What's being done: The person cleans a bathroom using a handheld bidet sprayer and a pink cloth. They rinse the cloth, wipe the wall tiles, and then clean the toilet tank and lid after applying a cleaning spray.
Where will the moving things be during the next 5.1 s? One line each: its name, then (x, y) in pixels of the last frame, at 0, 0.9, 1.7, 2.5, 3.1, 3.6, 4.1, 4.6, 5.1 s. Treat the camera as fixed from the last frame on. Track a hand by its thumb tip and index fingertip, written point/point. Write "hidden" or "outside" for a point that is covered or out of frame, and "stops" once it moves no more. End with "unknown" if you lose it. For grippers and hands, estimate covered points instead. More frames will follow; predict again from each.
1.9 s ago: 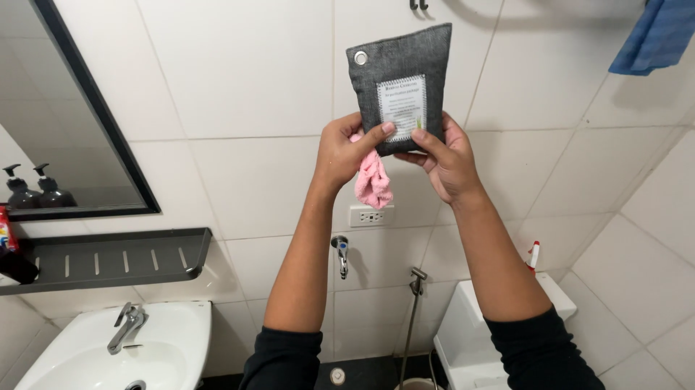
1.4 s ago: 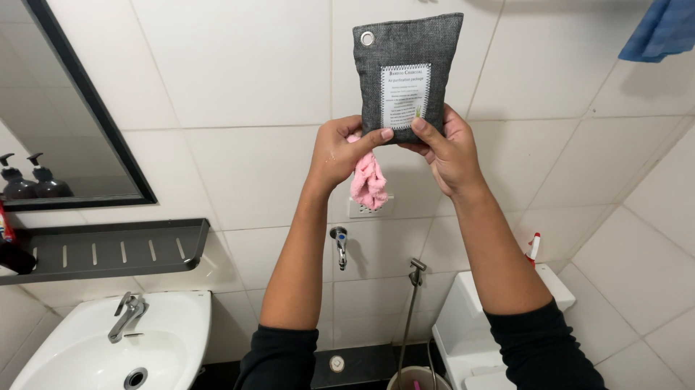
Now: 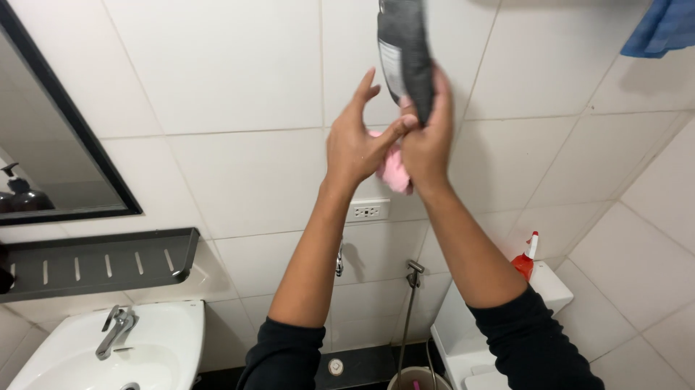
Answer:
dark gray fabric charcoal pouch: (405, 54) (389, 27) (451, 25) hidden hidden hidden hidden hidden hidden
pink cloth: (394, 169) (380, 121) (452, 299) outside (617, 357) (593, 367) outside outside outside
red spray bottle with white nozzle: (525, 263) (525, 263) (525, 263) (525, 263) (525, 263) (525, 263) (624, 311) (646, 366) (661, 376)
left hand: (410, 120)/(368, 75) (375, 58)/(359, 62) (450, 249)/(441, 244) outside (590, 350)/(586, 346) (597, 372)/(584, 361) outside outside outside/(567, 387)
right hand: (399, 103)/(420, 67) (406, 49)/(427, 22) (453, 289)/(441, 274) outside (643, 353)/(622, 341) (625, 321)/(625, 309) (596, 292)/(590, 276) (594, 330)/(590, 336) (623, 335)/(621, 343)

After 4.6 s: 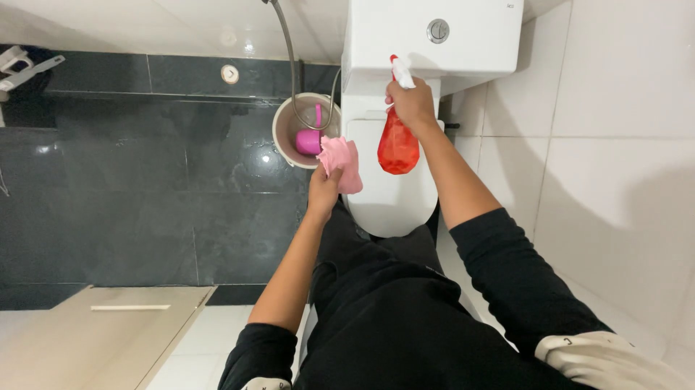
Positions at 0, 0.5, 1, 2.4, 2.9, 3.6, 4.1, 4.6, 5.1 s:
pink cloth: (341, 163) (348, 143) (364, 136) (377, 125) (429, 110) (470, 44) (363, 14) (417, 25) (499, 37)
red spray bottle with white nozzle: (399, 134) (420, 142) (435, 138) (403, 158) (401, 180) stops
left hand: (340, 168)/(341, 158) (346, 147)/(346, 136) (363, 140)/(364, 136) (371, 144)/(377, 141) (407, 110)/(415, 99) (314, 42)/(333, 40) (320, 44)/(321, 37) (398, 49)/(378, 25) (412, 63)/(383, 23)
right hand: (390, 86)/(388, 92) (433, 94)/(429, 101) (460, 91)/(457, 96) (403, 156)/(420, 143) (468, 112)/(435, 106) (442, 55)/(465, 30) (333, 41)/(333, 15) (406, 39)/(411, 6) (485, 53)/(509, 33)

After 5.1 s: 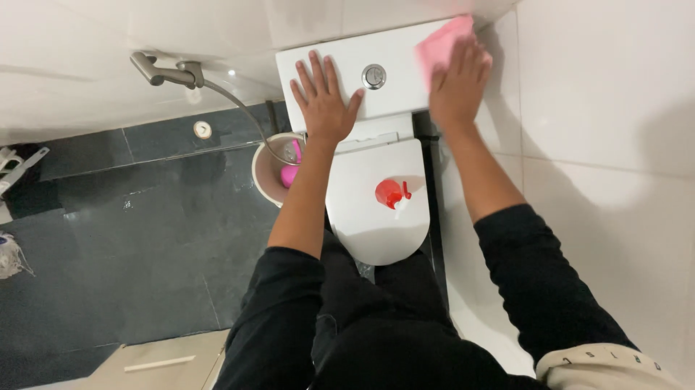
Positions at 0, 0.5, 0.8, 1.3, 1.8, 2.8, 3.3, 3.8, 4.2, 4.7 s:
pink cloth: (446, 49) (452, 64) (454, 49) (397, 66) (313, 72) (428, 68) (317, 80) (361, 96) (421, 90) (421, 71)
left hand: (360, 94)/(322, 60) (371, 130)/(326, 58) (369, 132)/(327, 58) (365, 126)/(330, 61) (290, 159)/(284, 137) (292, 103)/(269, 93) (268, 122)/(293, 107) (320, 104)/(304, 82) (334, 96)/(305, 73) (340, 100)/(312, 72)
right hand: (435, 67)/(456, 42) (450, 66)/(465, 66) (444, 40)/(473, 32) (360, 55)/(398, 35) (288, 88)/(297, 48) (419, 60)/(447, 46) (288, 91)/(305, 57) (339, 129)/(334, 103) (402, 101)/(412, 72) (390, 54)/(426, 33)

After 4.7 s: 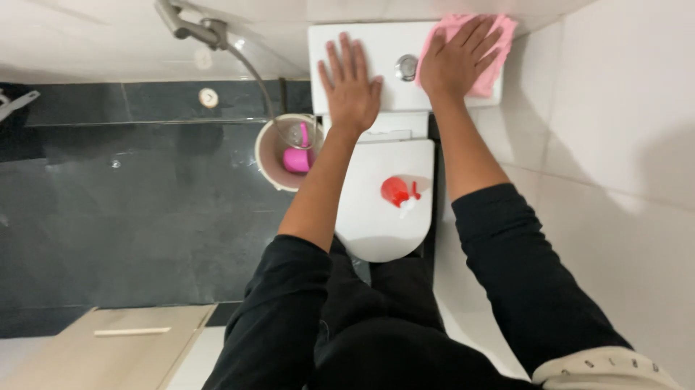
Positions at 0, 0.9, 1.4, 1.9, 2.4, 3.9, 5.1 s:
pink cloth: (469, 54) (333, 58) (459, 69) (456, 52) (371, 58) (433, 230) (294, 153)
left hand: (378, 73)/(352, 38) (305, 72)/(298, 52) (351, 78)/(299, 55) (367, 91)/(307, 59) (330, 122)/(312, 98) (472, 261)/(465, 236) (284, 192)/(294, 186)
right hand: (440, 30)/(481, 13) (303, 85)/(301, 61) (438, 68)/(460, 44) (436, 24)/(471, 15) (331, 68)/(351, 29) (478, 213)/(434, 212) (318, 140)/(317, 139)

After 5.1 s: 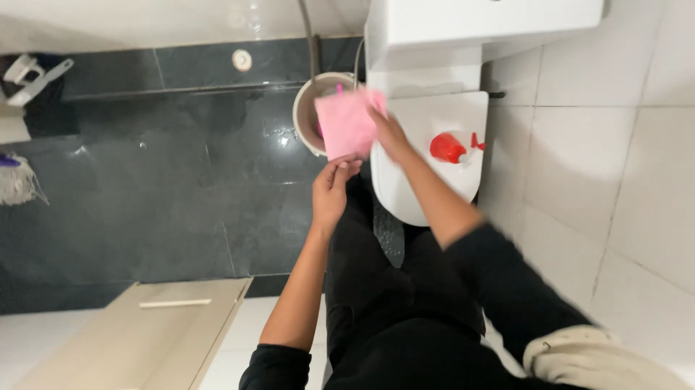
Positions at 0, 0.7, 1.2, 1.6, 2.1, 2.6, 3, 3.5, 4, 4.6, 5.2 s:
pink cloth: (350, 124) (586, 152) (487, 155) (395, 166) (361, 154) (336, 136) (322, 157) (311, 162) (307, 149) (371, 34) (368, 17)
red spray bottle with white nozzle: (450, 148) (483, 144) (477, 150) (473, 155) (382, 178) (339, 153) (339, 142) (344, 147) (363, 128) (422, 145) (422, 145)
left hand: (346, 165)/(354, 158) (488, 168)/(483, 126) (442, 137)/(479, 141) (402, 170)/(403, 161) (360, 165)/(372, 159) (332, 143)/(352, 137) (318, 155)/(329, 152) (308, 162)/(322, 161) (311, 155)/(319, 155) (379, 38)/(365, 24) (369, 24)/(378, 19)
right hand: (372, 110)/(367, 109) (623, 151)/(590, 135) (525, 136)/(501, 135) (481, 152)/(491, 139) (405, 142)/(405, 127) (334, 140)/(365, 95) (340, 99)/(353, 88) (342, 111)/(349, 102) (359, 120)/(375, 101) (417, 180)/(425, 152) (390, 16)/outside

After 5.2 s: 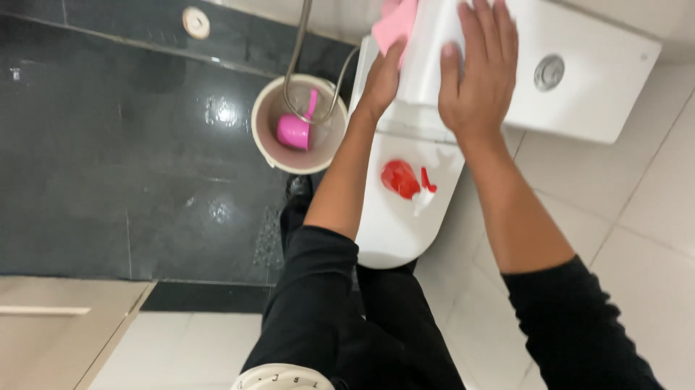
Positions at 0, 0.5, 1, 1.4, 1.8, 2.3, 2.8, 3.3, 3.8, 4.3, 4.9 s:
pink cloth: (396, 24) outside (385, 27) (373, 41) (385, 51) (384, 48) (430, 15) (407, 28) (396, 27) (373, 56) (386, 32)
left hand: (398, 33)/(405, 29) (422, 22)/(426, 15) (385, 36)/(392, 42) (374, 52)/(377, 57) (382, 79)/(393, 68) (381, 67)/(382, 64) (416, 45)/(421, 31) (407, 41)/(411, 38) (393, 34)/(397, 31) (376, 66)/(379, 64) (387, 41)/(390, 40)
right hand: (445, 42)/(456, 6) (461, 33)/outside (466, 35)/outside (465, 37)/outside (458, 32)/outside (472, 31)/outside (455, 44)/outside (463, 46)/outside (468, 38)/outside (464, 40)/outside (469, 42)/outside

